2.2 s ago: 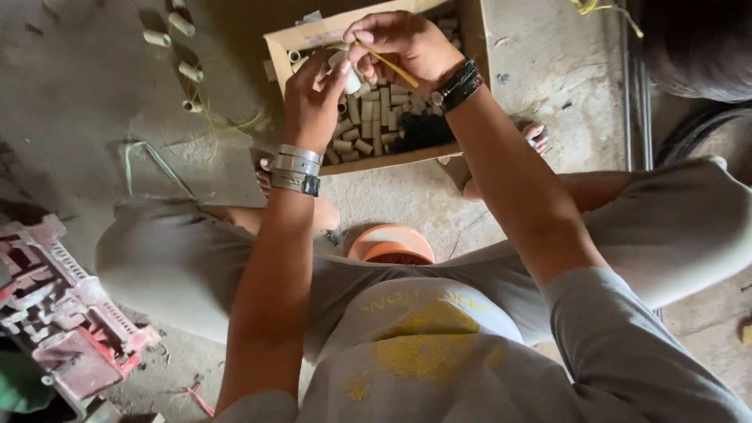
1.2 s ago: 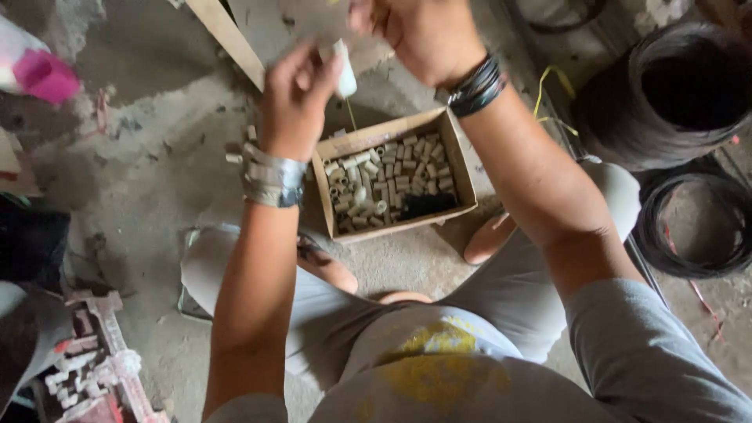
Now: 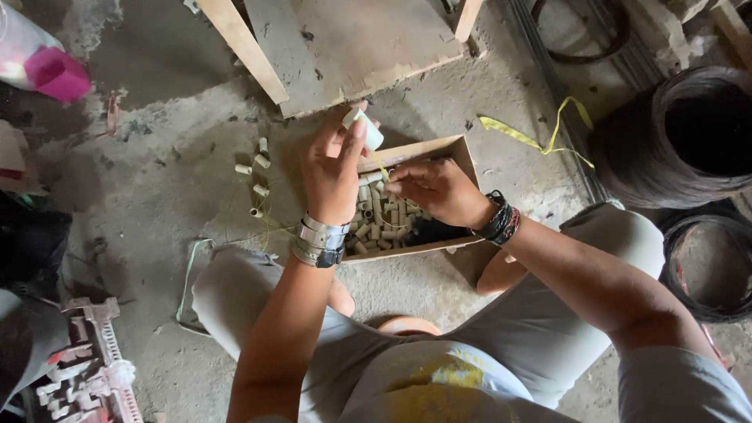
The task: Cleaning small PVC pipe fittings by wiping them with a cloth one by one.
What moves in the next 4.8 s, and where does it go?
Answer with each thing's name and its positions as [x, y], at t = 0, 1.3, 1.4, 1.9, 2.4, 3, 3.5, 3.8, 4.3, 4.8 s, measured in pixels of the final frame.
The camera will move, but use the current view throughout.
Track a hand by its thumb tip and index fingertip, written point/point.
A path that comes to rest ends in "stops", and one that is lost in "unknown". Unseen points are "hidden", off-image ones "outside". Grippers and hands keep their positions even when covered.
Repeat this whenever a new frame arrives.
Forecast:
short white PVC fitting: [363, 129] [398, 168] [400, 171] [397, 169] hidden hidden hidden hidden hidden hidden
thin yellow string: [383, 174] [387, 237] [384, 246] [391, 164] [373, 141] [269, 222] [285, 228] stops
left hand: [358, 129]/[360, 111] [409, 177]/[401, 155] [410, 180]/[404, 160] [396, 158]/[406, 142] [359, 130]/[373, 113] [322, 151]/[325, 134] [356, 259]/[361, 266] [371, 273]/[375, 268] [386, 211]/[386, 220] [399, 232]/[397, 223]
right hand: [390, 186]/[383, 184] [397, 190]/[396, 193] [402, 191]/[398, 195] [396, 174]/[391, 174] [407, 162]/[396, 145] [402, 187]/[392, 185] [402, 217]/[396, 213] [410, 222]/[403, 216] [417, 220]/[417, 217] [418, 241]/[420, 226]

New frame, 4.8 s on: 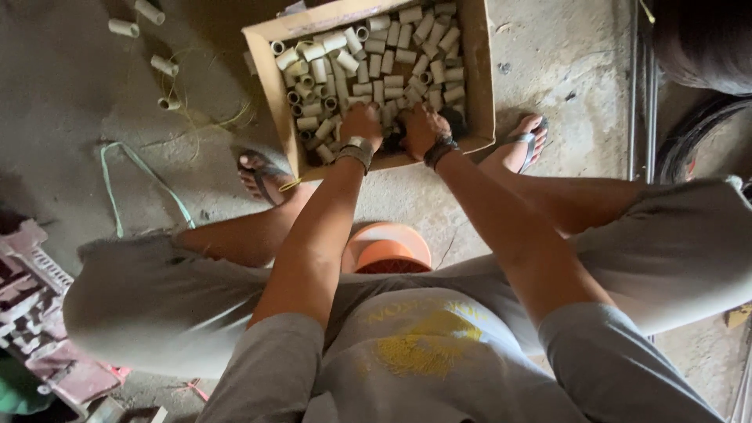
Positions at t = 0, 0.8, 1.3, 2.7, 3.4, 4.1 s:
short white PVC fitting: hidden [371, 95] [381, 112] [352, 104] [356, 106] [362, 108]
dark blue cloth: [430, 125] [402, 102] [405, 109] outside hidden hidden
left hand: [375, 127]/[371, 111] [367, 96]/[366, 87] [373, 110]/[378, 116] [343, 102]/[351, 85] [364, 139]/[390, 129] [379, 152]/[356, 94]
right hand: [400, 141]/[402, 121] [420, 96]/[414, 83] [421, 95]/[415, 86] [445, 56]/[448, 50] [383, 165]/[374, 139] [403, 164]/[398, 123]

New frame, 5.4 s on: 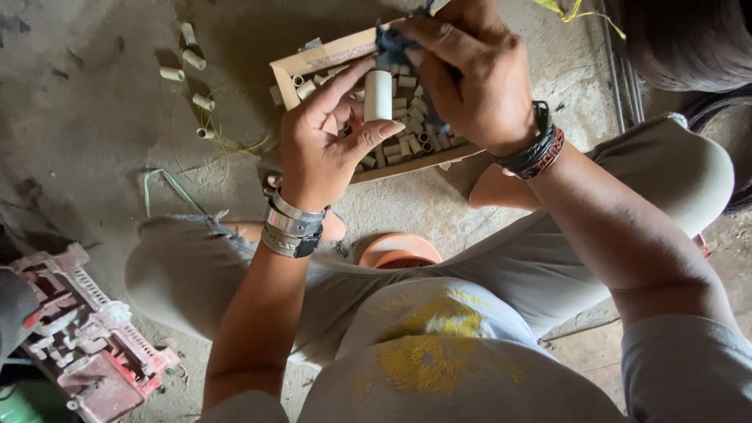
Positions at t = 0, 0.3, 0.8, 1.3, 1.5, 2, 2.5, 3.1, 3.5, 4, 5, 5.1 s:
short white PVC fitting: [378, 96] [367, 81] [374, 84] [383, 91] [371, 84] [375, 82] [374, 98] [365, 86] [373, 92] [387, 98] [354, 99] [351, 93]
dark blue cloth: [411, 59] [425, 45] [388, 88] [408, 59] [432, 50] [389, 84] [390, 76] [411, 81] [392, 93] [418, 48] [395, 82] [417, 53]
left hand: [396, 128]/[368, 62] [379, 110]/[358, 57] [379, 113]/[363, 59] [386, 118]/[374, 67] [371, 109]/[362, 60] [372, 109]/[365, 54] [393, 126]/[369, 79] [377, 118]/[347, 61] [389, 126]/[360, 61] [388, 125]/[368, 64] [346, 110]/[370, 114] [325, 105]/[361, 94]
right hand: [421, 42]/[407, 22] [440, 37]/[431, 15] [400, 88]/[380, 64] [425, 38]/[409, 20] [440, 20]/[446, 19] [395, 100]/[383, 67] [397, 90]/[383, 63] [413, 79]/[410, 61] [401, 93]/[380, 71] [420, 45]/[417, 26] [404, 80]/[395, 52] [426, 48]/[419, 25]

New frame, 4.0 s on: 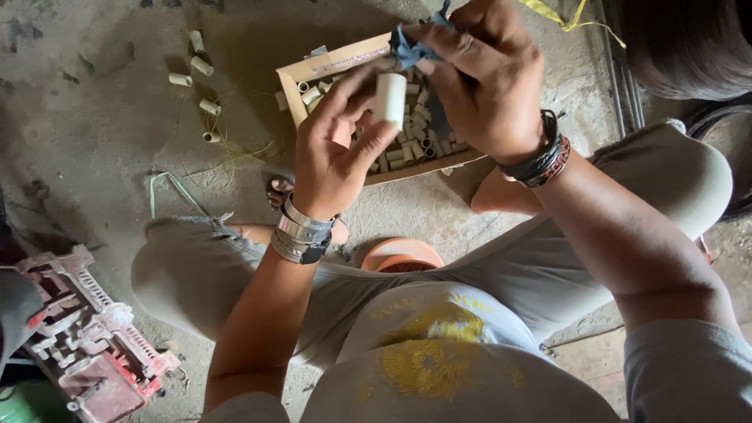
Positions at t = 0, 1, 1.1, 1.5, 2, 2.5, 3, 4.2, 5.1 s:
short white PVC fitting: [390, 101] [358, 102] [355, 96] [350, 102] [371, 110] [351, 105] [357, 114] [360, 112] [369, 113]
dark blue cloth: [421, 53] [398, 86] [420, 58] [396, 97] [448, 154] [397, 103] [423, 120] [419, 144] [389, 91]
left hand: [391, 127]/[373, 68] [351, 112]/[374, 117] [331, 107]/[365, 97] [325, 98]/[376, 119] [365, 121]/[370, 107] [332, 106]/[370, 113] [349, 111]/[374, 126] [355, 107]/[354, 142] [394, 113]/[369, 107]
right hand: [423, 50]/[420, 32] [407, 84]/[398, 57] [428, 53]/[422, 31] [405, 98]/[394, 91] [419, 96]/[400, 92] [423, 98]/[404, 88] [397, 117]/[393, 102] [393, 118]/[393, 107] [400, 94]/[389, 84]

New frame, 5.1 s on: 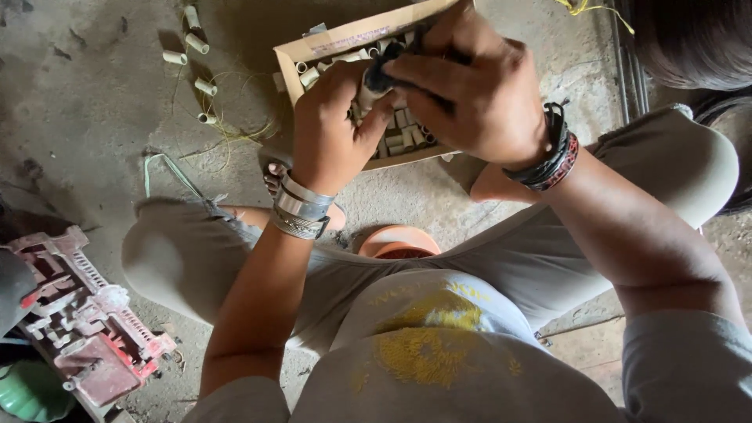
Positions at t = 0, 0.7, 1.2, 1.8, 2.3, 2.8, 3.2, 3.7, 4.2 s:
short white PVC fitting: [372, 93] [376, 93] [374, 94] [379, 105] [380, 106] [366, 87] [373, 95] [369, 70] [370, 88]
dark blue cloth: [394, 68] [444, 118] [429, 99] [426, 101] [456, 122] [441, 57] [438, 108] [444, 92] [434, 107]
left hand: [398, 93]/[372, 86] [403, 107]/[374, 87] [393, 106]/[379, 79] [393, 113]/[390, 105] [398, 120]/[391, 94] [373, 100]/[377, 78] [386, 108]/[378, 78] [362, 100]/[354, 42] [372, 107]/[368, 69]
right hand: [405, 72]/[394, 60] [401, 91]/[391, 86] [411, 89]/[401, 83] [419, 86]/[406, 82] [420, 118]/[406, 98] [427, 89]/[411, 92] [412, 94]/[414, 69] [416, 79]/[413, 76] [408, 92]/[418, 64]

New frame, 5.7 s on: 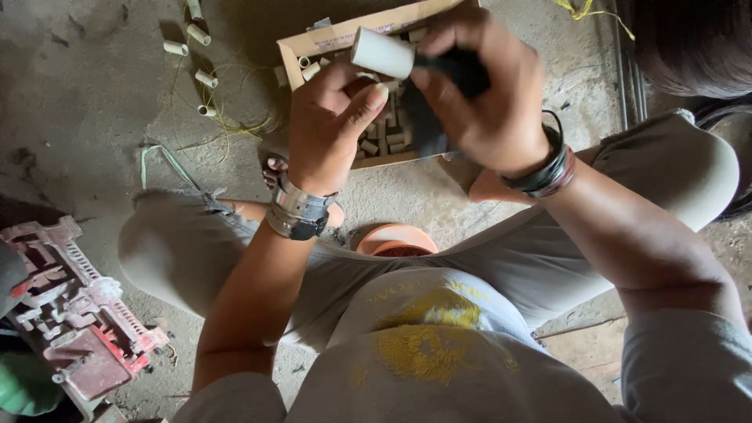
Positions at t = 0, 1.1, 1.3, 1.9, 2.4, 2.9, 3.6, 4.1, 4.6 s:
short white PVC fitting: [383, 54] [378, 83] [376, 84] [360, 65] [387, 92] [390, 102] [385, 96] stops
dark blue cloth: [444, 92] [462, 54] [442, 109] [439, 98] [437, 58] [448, 100] [463, 130] [419, 95] [420, 104]
left hand: [378, 93]/[386, 69] [382, 94]/[387, 73] [389, 98]/[394, 73] [366, 91]/[357, 75] [404, 104]/[396, 71] [410, 116]/[395, 92] [401, 113]/[391, 80] [396, 112]/[395, 103] [396, 109]/[399, 99]
right hand: [424, 69]/[428, 58] [415, 108]/[413, 98] [410, 109]/[409, 95] [427, 63]/[416, 36] [454, 79]/[419, 76] [425, 88]/[421, 69] [423, 98]/[410, 80] [419, 97]/[416, 84] [445, 89]/[418, 82]

